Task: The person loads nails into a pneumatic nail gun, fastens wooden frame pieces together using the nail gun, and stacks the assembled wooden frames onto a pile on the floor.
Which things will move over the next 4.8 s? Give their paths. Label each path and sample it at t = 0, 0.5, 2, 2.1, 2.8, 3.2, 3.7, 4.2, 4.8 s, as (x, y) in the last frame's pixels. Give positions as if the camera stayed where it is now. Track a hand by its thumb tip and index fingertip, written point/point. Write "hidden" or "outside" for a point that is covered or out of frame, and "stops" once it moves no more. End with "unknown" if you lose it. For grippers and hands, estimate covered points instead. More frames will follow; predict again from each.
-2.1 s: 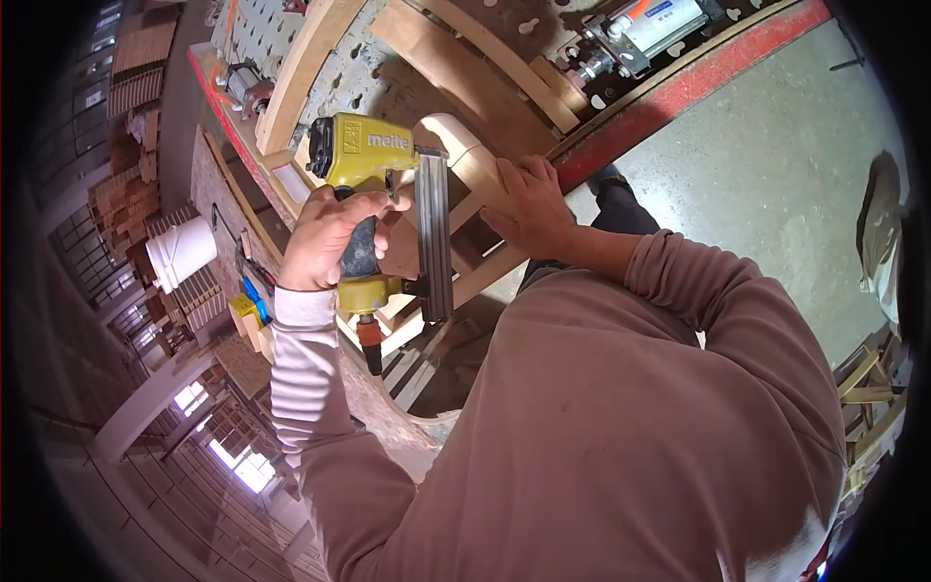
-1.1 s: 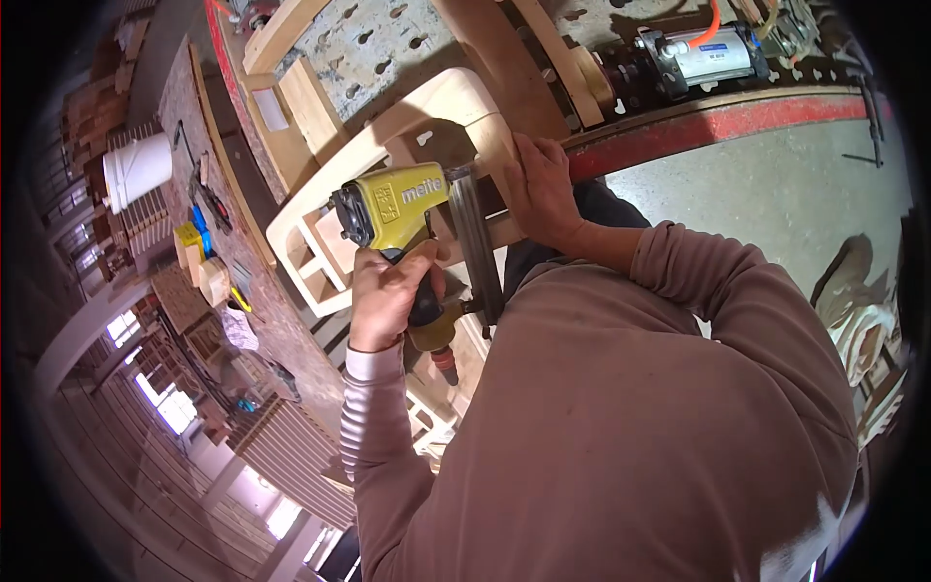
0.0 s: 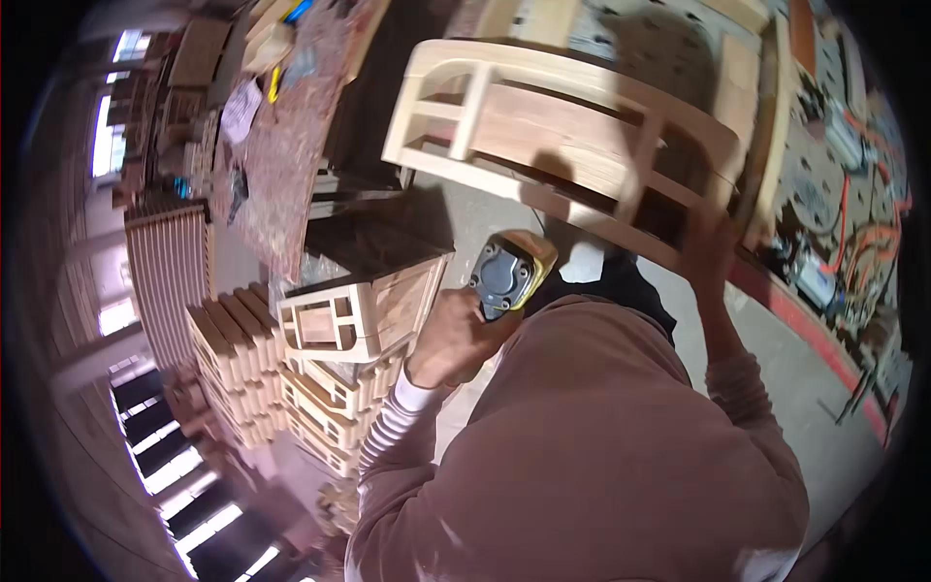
yellow pneumatic nail gun: (512, 272) (335, 293) (268, 141) (284, 124) (416, 66) (421, 60) (425, 61) (421, 61) (346, 56)
wooden frame with center panel: (560, 145) (526, 131) (535, 136) (531, 136) (551, 135) (552, 134) (553, 133) (549, 128) (520, 120)
left hand: (508, 315)/(506, 301) (350, 299)/(347, 284) (269, 148)/(272, 140) (279, 140)/(286, 127) (407, 77)/(436, 62) (411, 69)/(442, 55) (408, 68)/(442, 51) (399, 69)/(441, 46) (326, 85)/(336, 57)
right hand: (698, 216)/(708, 219) (560, 92)/(598, 66) (558, 100)/(563, 86) (544, 89)/(553, 80) (474, 88)/(460, 105) (475, 90)/(459, 100) (478, 86)/(460, 96) (473, 80)/(456, 92) (510, 88)/(511, 82)

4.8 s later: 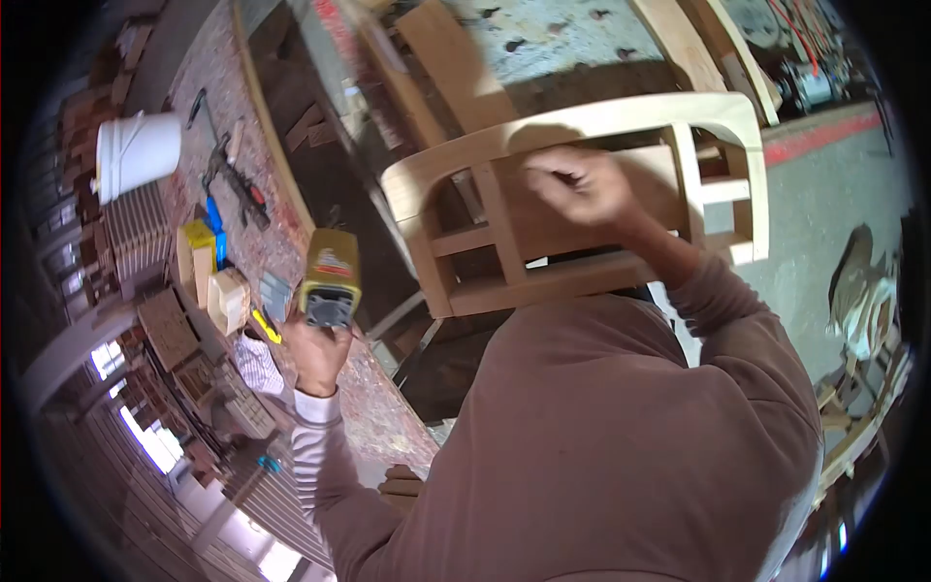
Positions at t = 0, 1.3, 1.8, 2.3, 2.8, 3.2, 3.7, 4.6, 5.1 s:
yellow pneumatic nail gun: (332, 279) (324, 359) stops
wooden frame with center panel: (579, 207) (563, 285) (592, 430) (552, 496) (598, 517) (603, 538) (560, 546) (502, 511) (502, 506)
left hand: (339, 318)/(322, 287) (455, 395)/(447, 384) (544, 435)/(536, 413) (562, 486)/(551, 475) (616, 493)/(601, 486) (636, 513)/(624, 507) (590, 550)/(585, 543) (549, 509)/(556, 503) (556, 497)/(554, 495)
right hand: (540, 183)/(532, 174) (640, 242)/(586, 191) (628, 423)/(590, 380) (550, 531)/(542, 502) (600, 563)/(586, 549) (610, 564)/(586, 575) (543, 559)/(534, 557) (497, 502)/(496, 495) (501, 497)/(501, 491)

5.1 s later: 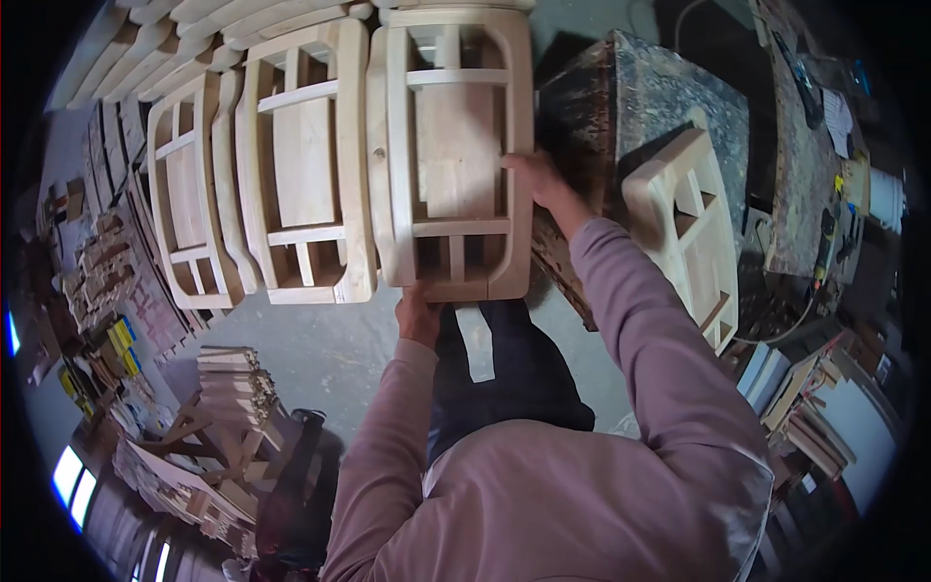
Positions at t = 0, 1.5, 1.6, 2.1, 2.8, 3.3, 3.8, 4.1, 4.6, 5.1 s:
wooden frame with center panel: (460, 153) (427, 161) stops
wooden frame with carved panel: (689, 240) (667, 311) (655, 319) (313, 372) (154, 238) (178, 205) (175, 232) (184, 251) (184, 209) (192, 196)
left hand: (439, 293)/(425, 276) (493, 294)/(506, 301) (452, 291)/(481, 301) (263, 392)/(285, 387) (163, 327)/(164, 320) (178, 284)/(167, 274) (198, 320)/(204, 310) (189, 354)/(200, 339) (198, 303)/(207, 298) (201, 299)/(214, 290)
right hand: (519, 177)/(507, 167) (705, 345)/(722, 316) (689, 357)/(718, 326) (284, 437)/(252, 439) (165, 228)/(158, 229) (188, 200)/(205, 188) (166, 208)/(175, 193) (148, 233)/(150, 234) (158, 168)/(149, 150) (180, 191)/(206, 174)

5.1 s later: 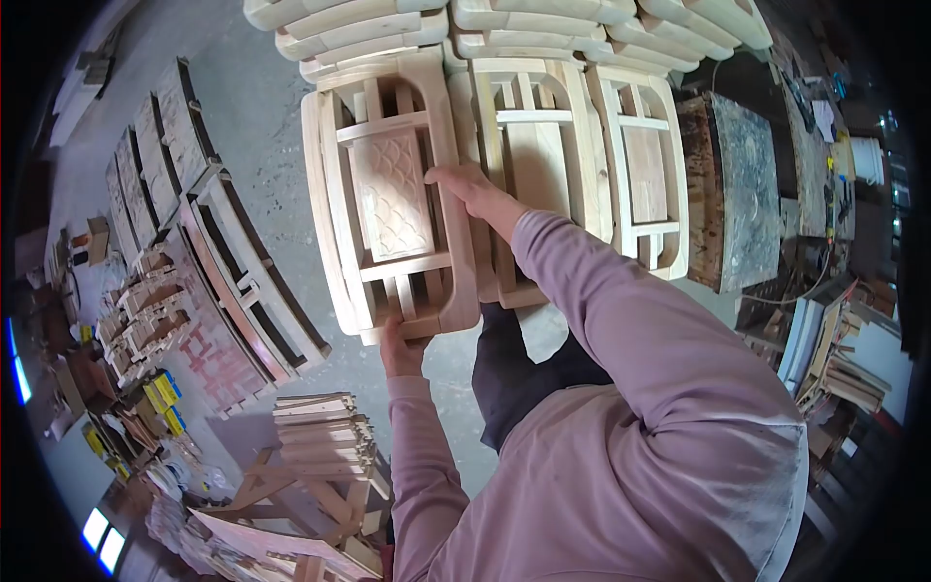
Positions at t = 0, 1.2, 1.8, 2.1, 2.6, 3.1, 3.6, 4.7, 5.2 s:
left hand: (397, 317)/(404, 309) (395, 316)/(406, 311) (492, 401)/(492, 399) (504, 407)/(502, 406) (467, 460)/(473, 459) (487, 473)/(490, 470) (490, 448)/(481, 446) (471, 472)/(467, 471) (457, 471)/(454, 469)
right hand: (428, 179)/(438, 171) (468, 301)/(475, 283) (623, 352)/(630, 355) (608, 366)/(613, 365) outside outside (483, 478)/(483, 469) (493, 433)/(493, 431) (484, 425)/(484, 426)

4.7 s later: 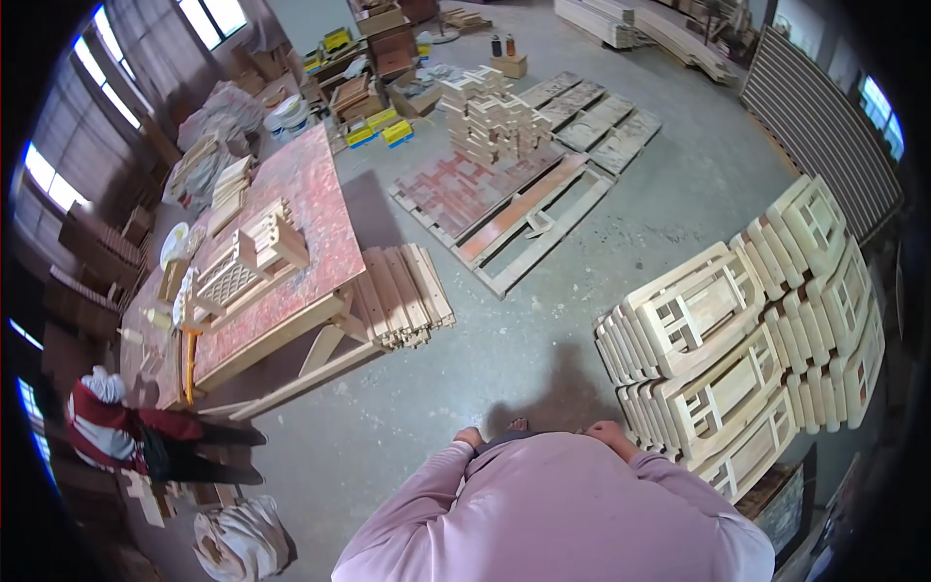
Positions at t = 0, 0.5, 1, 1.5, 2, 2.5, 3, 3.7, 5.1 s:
left hand: (482, 443)/(472, 440) (476, 429)/(469, 427) (496, 382)/(492, 383) (506, 335)/(501, 337) (520, 317)/(516, 323) (583, 304)/(574, 307) (663, 291)/(652, 287) (652, 264)/(649, 267) (617, 195)/(612, 203)
right hand: (590, 432)/(588, 433) (597, 421)/(592, 423) (613, 369)/(609, 374) (635, 401)/(629, 403) (634, 394)/(627, 396) (711, 352)/(707, 365) (714, 336)/(721, 351) stops

